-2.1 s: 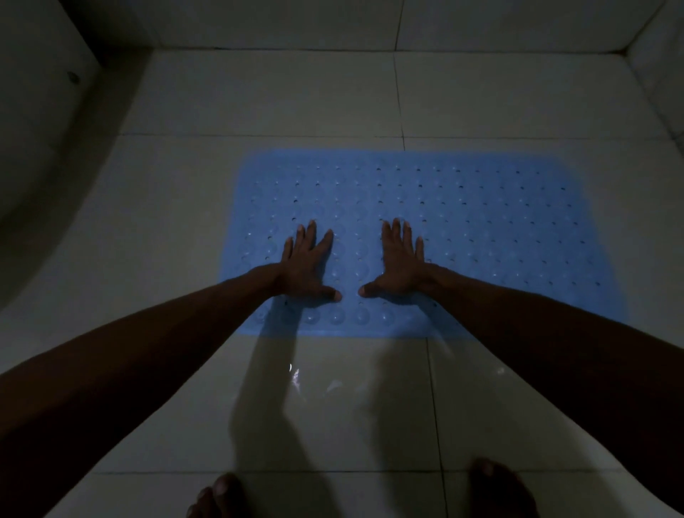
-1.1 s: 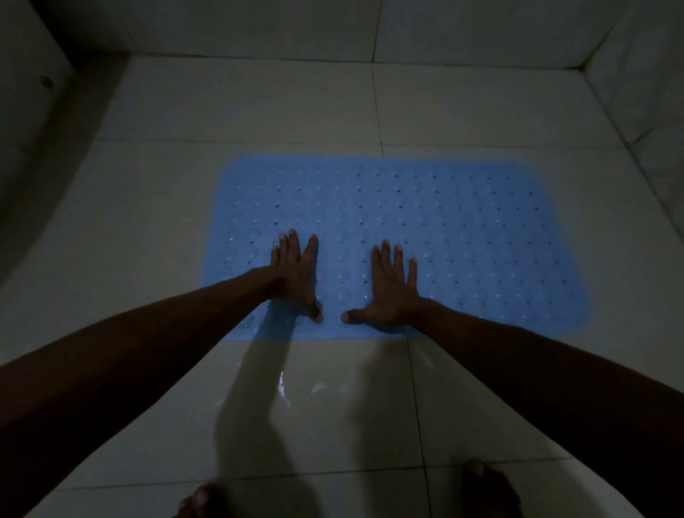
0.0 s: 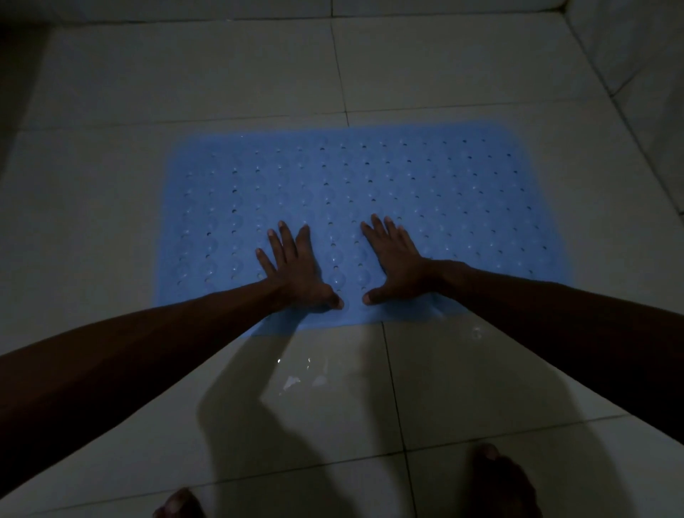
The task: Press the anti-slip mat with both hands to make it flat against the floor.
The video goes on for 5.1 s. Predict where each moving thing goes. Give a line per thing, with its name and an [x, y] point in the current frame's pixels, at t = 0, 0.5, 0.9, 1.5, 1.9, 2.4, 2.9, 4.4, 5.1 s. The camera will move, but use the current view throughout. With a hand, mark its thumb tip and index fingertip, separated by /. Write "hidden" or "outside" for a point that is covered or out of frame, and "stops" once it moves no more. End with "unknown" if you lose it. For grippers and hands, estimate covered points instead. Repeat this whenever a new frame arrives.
left hand: [341, 307]/[302, 226] [343, 284]/[306, 216] [342, 282]/[305, 216] [344, 273]/[293, 203] [337, 257]/[287, 196] [340, 257]/[287, 192] [336, 233]/[285, 185] [332, 210]/[277, 160] [330, 194]/[281, 141]
right hand: [359, 300]/[365, 220] [357, 272]/[377, 214] [355, 275]/[374, 194] [356, 258]/[385, 188] [354, 256]/[396, 184] [352, 236]/[402, 179] [352, 235]/[402, 178] [347, 194]/[387, 142] [345, 177]/[374, 140]

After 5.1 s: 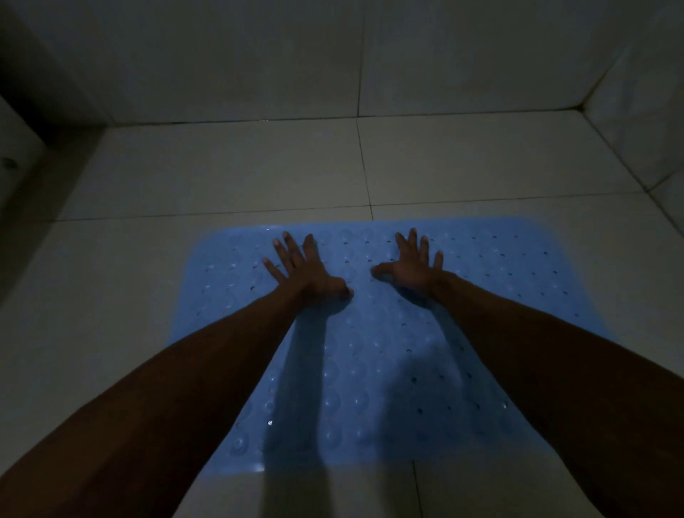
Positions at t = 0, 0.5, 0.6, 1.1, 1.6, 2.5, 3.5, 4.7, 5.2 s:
left hand: [353, 291]/[304, 236] [351, 273]/[297, 235] [350, 274]/[297, 234] [350, 269]/[303, 220] [348, 246]/[303, 221] [341, 236]/[298, 215] [388, 233]/[339, 207] [396, 249]/[348, 212] [398, 266]/[359, 218]
right hand: [368, 272]/[399, 233] [367, 271]/[406, 217] [368, 272]/[408, 219] [368, 251]/[408, 218] [366, 244]/[407, 214] [367, 238]/[418, 213] [407, 231]/[444, 214] [411, 249]/[460, 220] [410, 248]/[459, 221]

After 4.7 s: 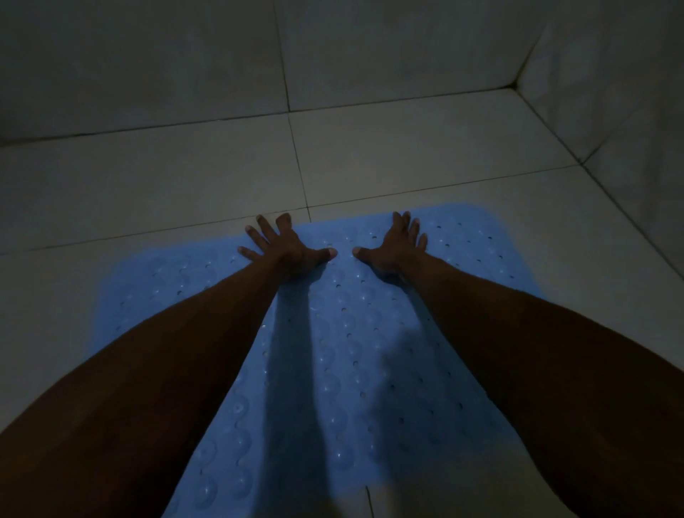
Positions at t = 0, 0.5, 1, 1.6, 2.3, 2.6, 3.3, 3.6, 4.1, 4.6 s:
left hand: [336, 252]/[283, 217] [341, 270]/[294, 223] [340, 266]/[306, 230] [349, 293]/[313, 237] [350, 317]/[313, 248] [351, 319]/[317, 256] [361, 347]/[318, 269] [363, 346]/[324, 275] [365, 372]/[324, 278] [367, 376]/[326, 294]
right hand: [353, 251]/[402, 213] [353, 249]/[401, 214] [359, 262]/[393, 228] [359, 263]/[398, 230] [361, 289]/[408, 241] [363, 296]/[408, 250] [369, 315]/[421, 259] [375, 338]/[419, 270] [375, 345]/[419, 273] [385, 368]/[420, 290]

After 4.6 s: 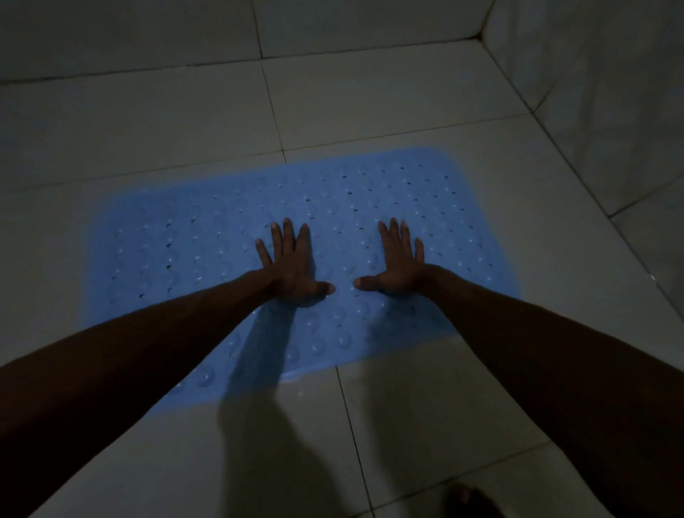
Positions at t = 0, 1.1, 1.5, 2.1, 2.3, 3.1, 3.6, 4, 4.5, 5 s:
left hand: [338, 291]/[302, 226] [341, 317]/[311, 242] [343, 321]/[305, 244] [347, 341]/[309, 255] [347, 340]/[308, 256] [395, 327]/[350, 244] [396, 329]/[353, 250] [403, 318]/[353, 240] [385, 300]/[349, 230] [388, 290]/[356, 231]
right hand: [353, 284]/[384, 221] [361, 309]/[386, 231] [356, 310]/[386, 234] [366, 332]/[386, 245] [364, 332]/[384, 245] [407, 320]/[405, 249] [413, 321]/[408, 245] [416, 320]/[390, 231] [402, 295]/[406, 235] [404, 293]/[402, 246]

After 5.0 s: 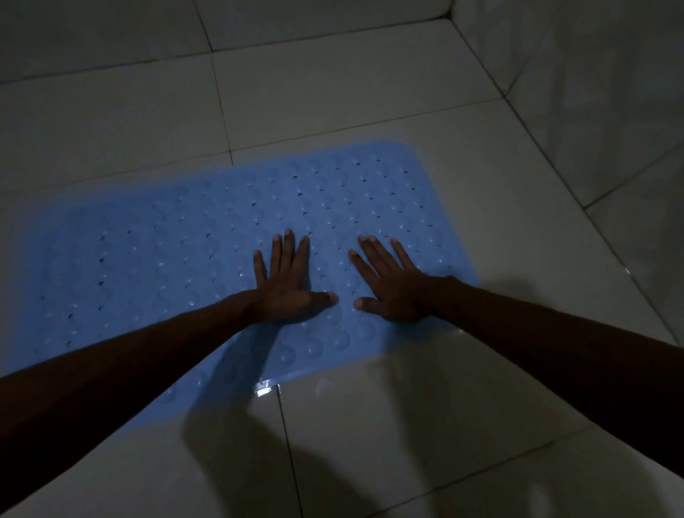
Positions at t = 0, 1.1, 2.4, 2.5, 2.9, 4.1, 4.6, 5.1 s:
left hand: [338, 298]/[304, 235] [328, 286]/[287, 219] [323, 263]/[290, 221] [324, 264]/[290, 221] [324, 263]/[271, 198] [318, 242]/[264, 191] [308, 217]/[262, 184] [310, 222]/[259, 177]
right hand: [356, 301]/[354, 250] [348, 282]/[380, 215] [343, 257]/[381, 215] [342, 258]/[386, 210] [340, 260]/[375, 190] [329, 221]/[378, 180] [328, 218]/[386, 169] [321, 201]/[384, 170]

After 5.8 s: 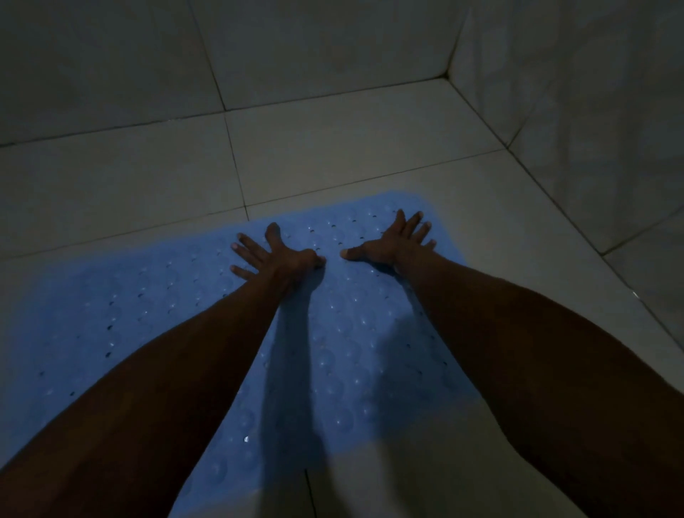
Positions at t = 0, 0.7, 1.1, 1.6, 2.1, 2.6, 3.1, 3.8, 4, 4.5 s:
left hand: [319, 253]/[268, 221] [312, 230]/[262, 212] [313, 237]/[259, 219] [314, 223]/[257, 212] [303, 218]/[254, 207] [333, 216]/[298, 198] [350, 216]/[290, 200] [362, 220]/[294, 196] [364, 225]/[297, 192] [363, 229]/[305, 195]
right hand: [339, 258]/[406, 216] [334, 230]/[388, 182] [335, 234]/[383, 194] [330, 219]/[385, 192] [330, 219]/[376, 185] [380, 212]/[414, 190] [372, 212]/[416, 191] [370, 210]/[424, 193] [370, 209]/[422, 193] [372, 225]/[427, 191]

